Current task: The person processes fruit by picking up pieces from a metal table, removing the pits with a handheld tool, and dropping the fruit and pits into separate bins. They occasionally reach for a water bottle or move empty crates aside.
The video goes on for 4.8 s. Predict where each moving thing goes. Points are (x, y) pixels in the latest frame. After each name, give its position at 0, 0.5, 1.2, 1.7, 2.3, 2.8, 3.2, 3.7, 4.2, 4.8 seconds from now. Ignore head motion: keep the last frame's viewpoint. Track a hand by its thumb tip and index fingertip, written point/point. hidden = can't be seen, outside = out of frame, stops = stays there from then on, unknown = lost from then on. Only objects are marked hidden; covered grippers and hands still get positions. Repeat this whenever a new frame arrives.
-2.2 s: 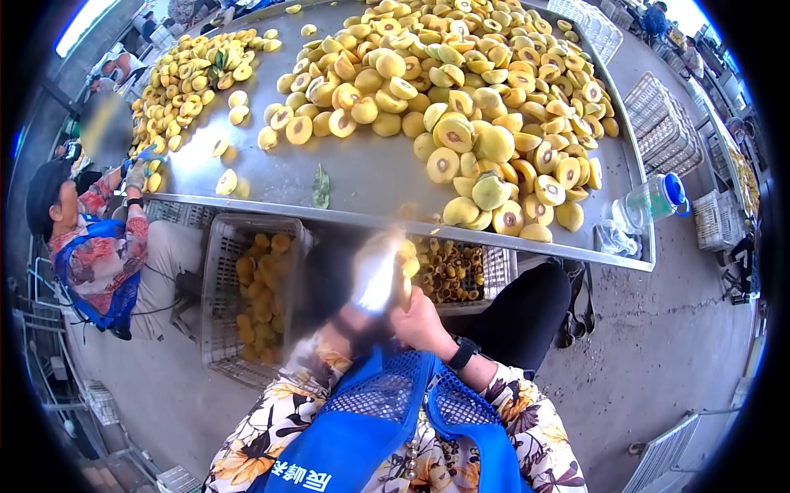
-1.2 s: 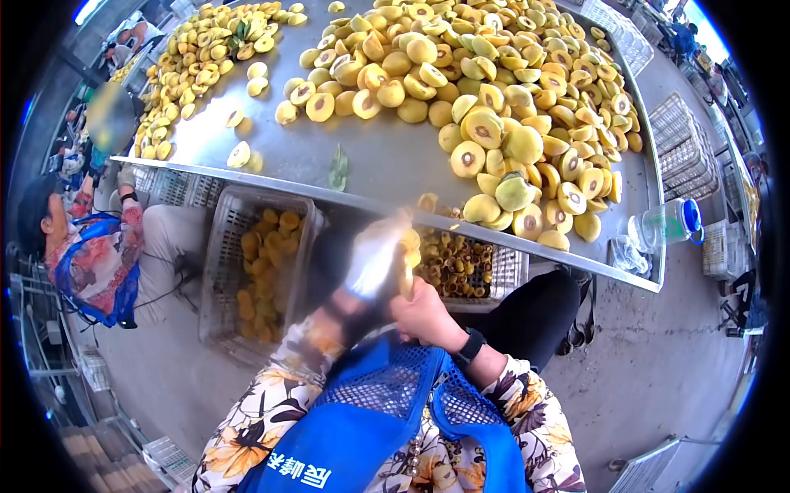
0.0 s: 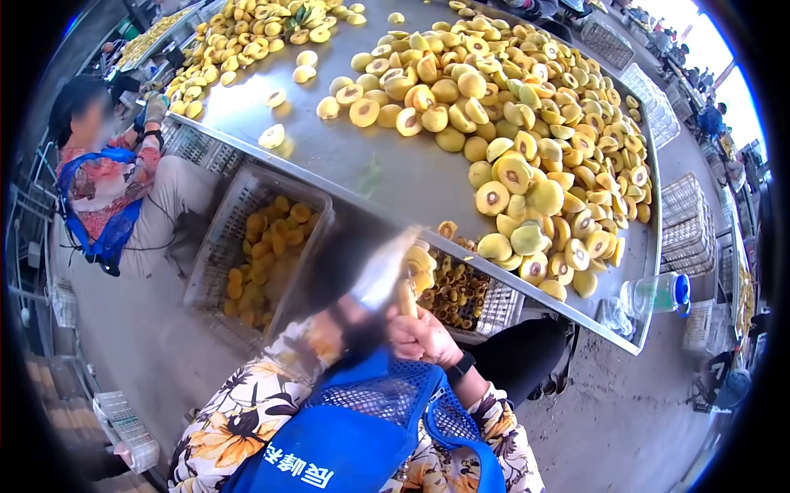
wooden-handled pitting tool: (407, 297) (434, 299) (511, 318) (467, 282) (439, 302) (434, 310) (440, 311) (431, 314) stops
yellow peach half: (492, 197) (492, 197) (467, 239) (436, 285) (431, 279) (424, 287) (438, 287) (444, 285) (451, 292) (445, 295)
left hand: (415, 234)/(425, 245) (373, 184)/(364, 173) (500, 213)/(489, 204) (442, 245)/(457, 260) (427, 246)/(438, 260) (437, 260)/(444, 274) (443, 261)/(451, 267) (443, 275)/(449, 263) (453, 267)/(460, 274) (445, 261)/(451, 270)
right hand: (393, 321)/(389, 316) (426, 318)/(435, 318) (496, 321)/(504, 316) (446, 289)/(458, 269) (432, 321)/(446, 319) (430, 330)/(443, 325) (433, 332)/(445, 324) (420, 325)/(421, 320) (415, 336)/(419, 330) (416, 346)/(413, 341)

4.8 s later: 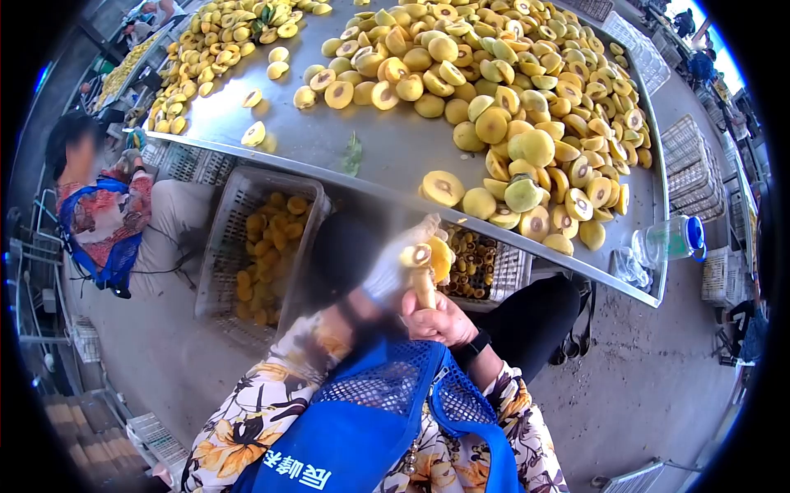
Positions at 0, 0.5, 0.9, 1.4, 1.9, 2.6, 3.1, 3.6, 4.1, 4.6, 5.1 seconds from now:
wooden-handled pitting tool: (423, 283) (446, 279) (465, 280) (482, 233) (435, 258) (437, 266) (427, 272) (423, 277) (420, 290) stops
yellow peach half: (442, 189) (442, 189) (455, 191) (444, 227) (426, 227) (438, 233) (432, 242) (426, 242) (422, 258) (433, 255) (433, 260)
left hand: (428, 222)/(439, 233) (307, 191)/(290, 191) (468, 199)/(457, 179) (434, 228)/(428, 181) (409, 208)/(424, 204) (426, 229)/(428, 206) (424, 223)/(431, 220) (428, 223)/(438, 226) (426, 233)/(435, 242) (424, 232)/(431, 225) (425, 229)/(436, 236)
right hand: (413, 317)/(409, 312) (433, 296)/(437, 299) (450, 294)/(451, 291) (455, 237)/(451, 226) (426, 276)/(439, 263) (424, 285)/(439, 275) (422, 296)/(432, 286) (414, 292)/(420, 283) (416, 307)/(424, 298) (407, 306)/(410, 293) (404, 305)/(407, 297)

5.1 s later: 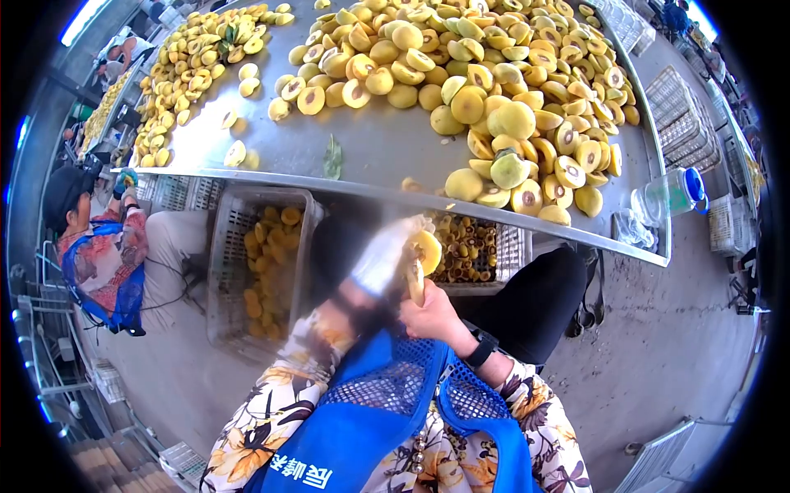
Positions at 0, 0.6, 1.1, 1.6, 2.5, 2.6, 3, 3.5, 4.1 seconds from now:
wooden-handled pitting tool: (416, 280) (414, 284) (405, 278) (433, 261) (451, 243) (463, 249) (483, 256) (531, 244) (393, 250)
yellow peach half: (425, 251) (419, 254) (410, 241) (392, 235) (372, 254) (310, 237) hidden hidden hidden
left hand: (412, 221)/(425, 226) (406, 223)/(420, 226) (388, 216)/(404, 221) (365, 206)/(384, 217) (355, 213)/(374, 229) (288, 203)/(309, 216) (489, 183)/(479, 162) (527, 233)/(536, 239) (377, 207)/(386, 220)
right hand: (403, 301)/(405, 292) (399, 309)/(400, 304) (399, 295)/(402, 282) (423, 273)/(437, 269) (467, 266)/(468, 254) (476, 267)/(480, 259) (476, 274)/(488, 263) (527, 267)/(538, 245) (692, 177)/(687, 188)

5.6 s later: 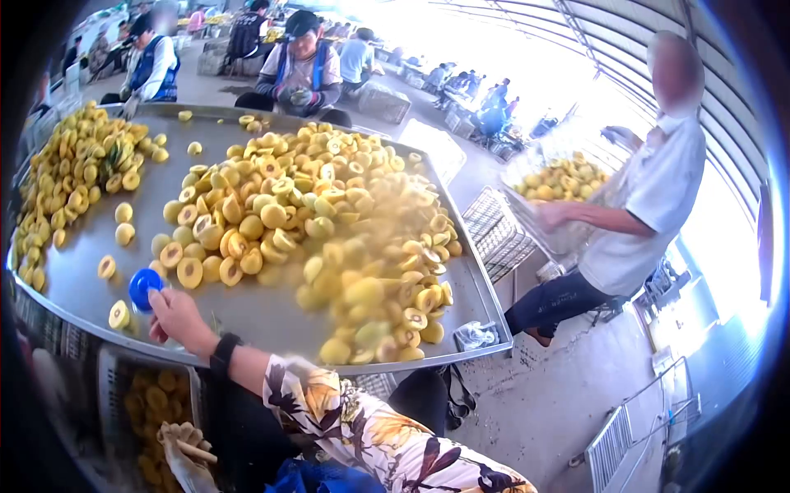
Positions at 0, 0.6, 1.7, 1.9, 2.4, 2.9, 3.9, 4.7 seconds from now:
wooden-handled pitting tool: (194, 451) (213, 426) (422, 382) (405, 367) (368, 373) (358, 391) (361, 411) (389, 394)
yellow peach half: hidden hidden hidden (347, 333) (351, 386) (332, 391) (348, 410) (353, 385)
left hand: (168, 428)/(178, 437) (184, 404)/(204, 398) (372, 290)/(361, 296) (339, 302)/(358, 313) (337, 349)/(359, 359) (309, 362)/(324, 366) (336, 383)/(351, 398) (337, 358)/(352, 368)
right hand: (151, 289)/(154, 312) (219, 380)/(227, 369) (422, 390)/(412, 394) (402, 385)/(407, 384) (352, 387)/(351, 373) (351, 395)/(355, 380) (364, 418)/(363, 409) (384, 404)/(385, 394)

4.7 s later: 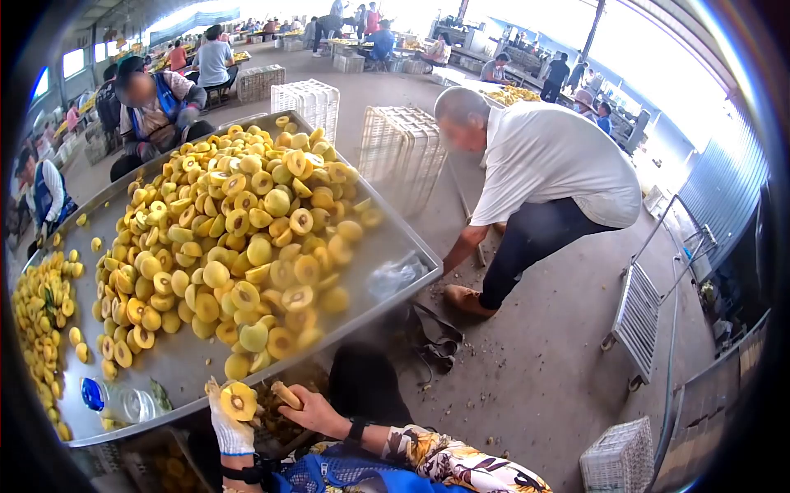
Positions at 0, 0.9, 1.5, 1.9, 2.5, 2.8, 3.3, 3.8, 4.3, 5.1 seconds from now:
wooden-handled pitting tool: (285, 394) (282, 372) (252, 395) (251, 409) (249, 418) (250, 422) (247, 426) (266, 432) (272, 421) (239, 394)
yellow peach half: (238, 401) (232, 374) (232, 383) (237, 391) (235, 396) (238, 399) (236, 401) hidden hidden hidden
yellow peach half: (238, 366) (238, 366) (238, 366) (238, 366) (238, 366) (238, 366) (238, 366) (238, 366) (239, 358) (241, 408)
left hand: (207, 381)/(233, 384) (204, 354)/(232, 355) (207, 372)/(226, 371) (218, 380)/(228, 377) (214, 383)/(225, 382) (220, 383)/(230, 384) (218, 383)/(227, 381) (150, 424)/(152, 429) (248, 362)/(237, 351) (209, 391)/(227, 387)
right hand: (280, 408)/(286, 395) (281, 379)/(289, 380) (255, 404)/(265, 403) (252, 419)/(266, 418) (252, 437)/(251, 434) (253, 440)/(252, 437) (254, 446)/(252, 444) (269, 451)/(271, 447) (271, 436)/(274, 436) (234, 411)/(235, 388)

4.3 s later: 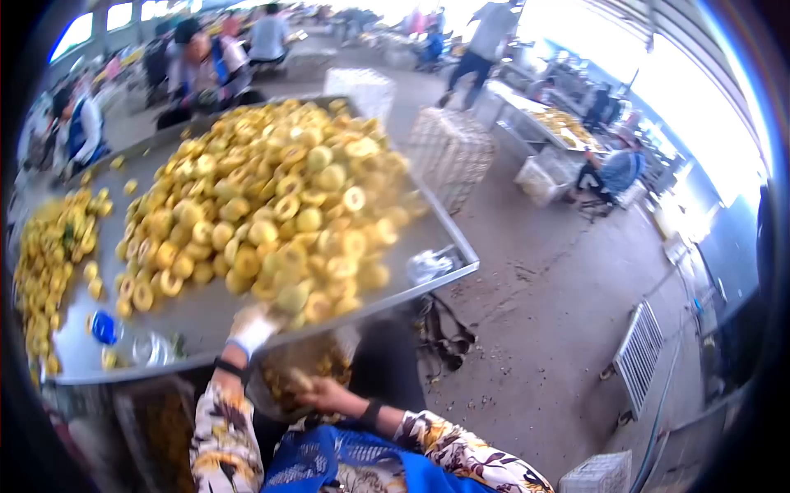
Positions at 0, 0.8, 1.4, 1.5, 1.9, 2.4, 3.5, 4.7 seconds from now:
wooden-handled pitting tool: (300, 380) (275, 347) (267, 351) (266, 351) (262, 367) (265, 372) (265, 391) (272, 397)
yellow peach half: (272, 317) (265, 364) (259, 361) (257, 363) (247, 359) (251, 360) (258, 368) hidden
left hand: (285, 320)/(274, 308) (246, 341)/(264, 339) (243, 345)/(254, 343) (242, 344)/(256, 344) (225, 339)/(241, 342) (226, 340)/(240, 340) (239, 358)/(246, 357) (165, 375)/(155, 379)
right hand: (297, 395)/(298, 396) (267, 364)/(272, 341) (266, 362)/(260, 348) (267, 365)/(261, 354) (262, 382)/(272, 375) (268, 389)/(278, 382) (267, 414)/(265, 407) (273, 414)/(275, 413)

